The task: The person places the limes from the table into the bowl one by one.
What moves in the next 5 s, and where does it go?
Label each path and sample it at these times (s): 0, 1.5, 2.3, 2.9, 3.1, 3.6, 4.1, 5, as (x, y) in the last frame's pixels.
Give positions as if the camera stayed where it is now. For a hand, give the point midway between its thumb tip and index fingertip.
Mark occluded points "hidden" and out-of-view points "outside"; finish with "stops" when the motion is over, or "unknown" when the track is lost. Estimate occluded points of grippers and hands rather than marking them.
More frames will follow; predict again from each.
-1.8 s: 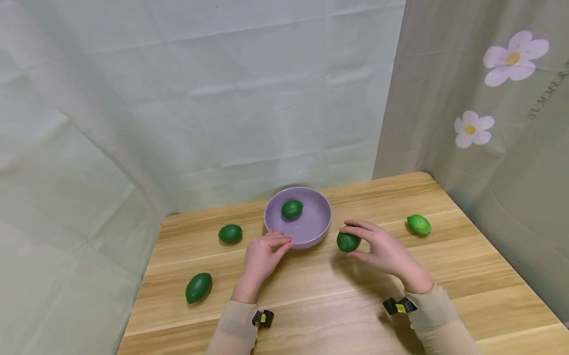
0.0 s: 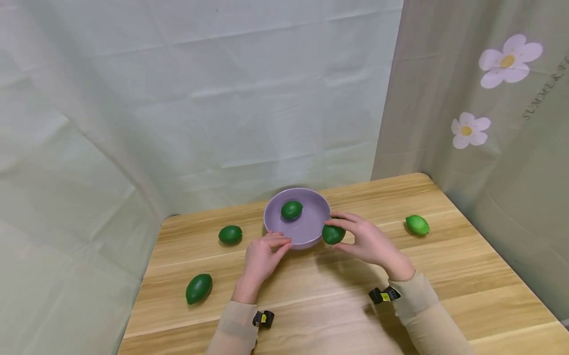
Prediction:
dark green lime: (333, 233) (322, 227) (319, 222) (317, 218) (314, 218) (309, 218) stops
right hand: (320, 237) (309, 230) (305, 225) (302, 220) (299, 220) stops

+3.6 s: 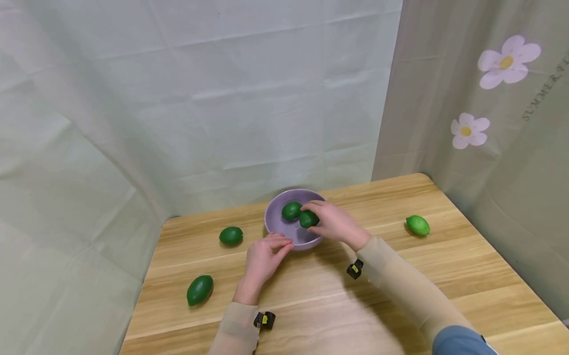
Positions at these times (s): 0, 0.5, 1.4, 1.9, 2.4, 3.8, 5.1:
right hand: (295, 221) (295, 222) (298, 219) (299, 218) (300, 216) (297, 213) (309, 210)

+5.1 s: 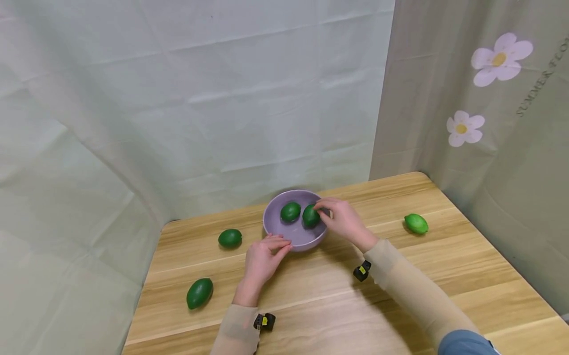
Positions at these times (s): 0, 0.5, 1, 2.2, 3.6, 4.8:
right hand: (307, 211) (317, 209) (328, 207) (364, 211) (397, 217) (399, 221)

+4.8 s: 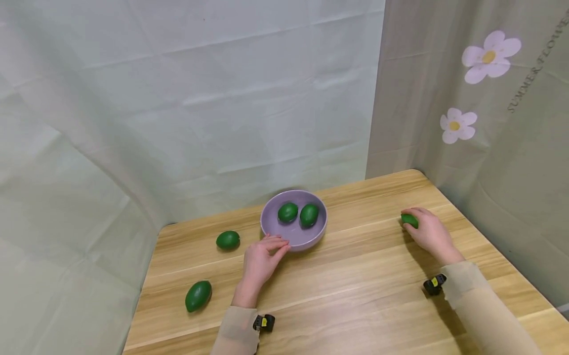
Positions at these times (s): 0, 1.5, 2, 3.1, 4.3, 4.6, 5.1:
bright green lime: (411, 220) (411, 220) (410, 220) (411, 211) (374, 203) (366, 203) (361, 203)
right hand: (396, 219) (396, 218) (396, 218) (398, 208) (360, 201) (352, 200) (347, 201)

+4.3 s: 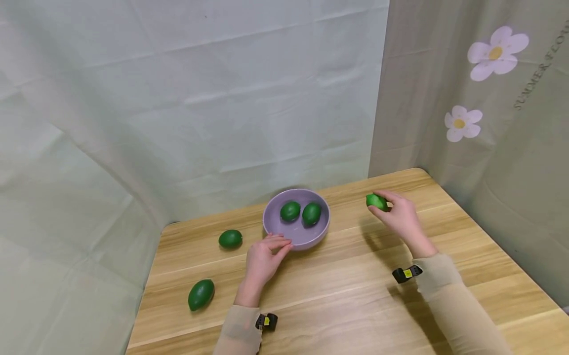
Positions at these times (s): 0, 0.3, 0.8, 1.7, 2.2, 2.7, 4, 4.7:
bright green lime: (377, 202) (369, 202) (364, 203) (348, 204) (333, 207) (319, 213) (307, 217) (302, 221)
right hand: (363, 200) (355, 200) (349, 200) (334, 203) (318, 205) (303, 211) (291, 216) (287, 221)

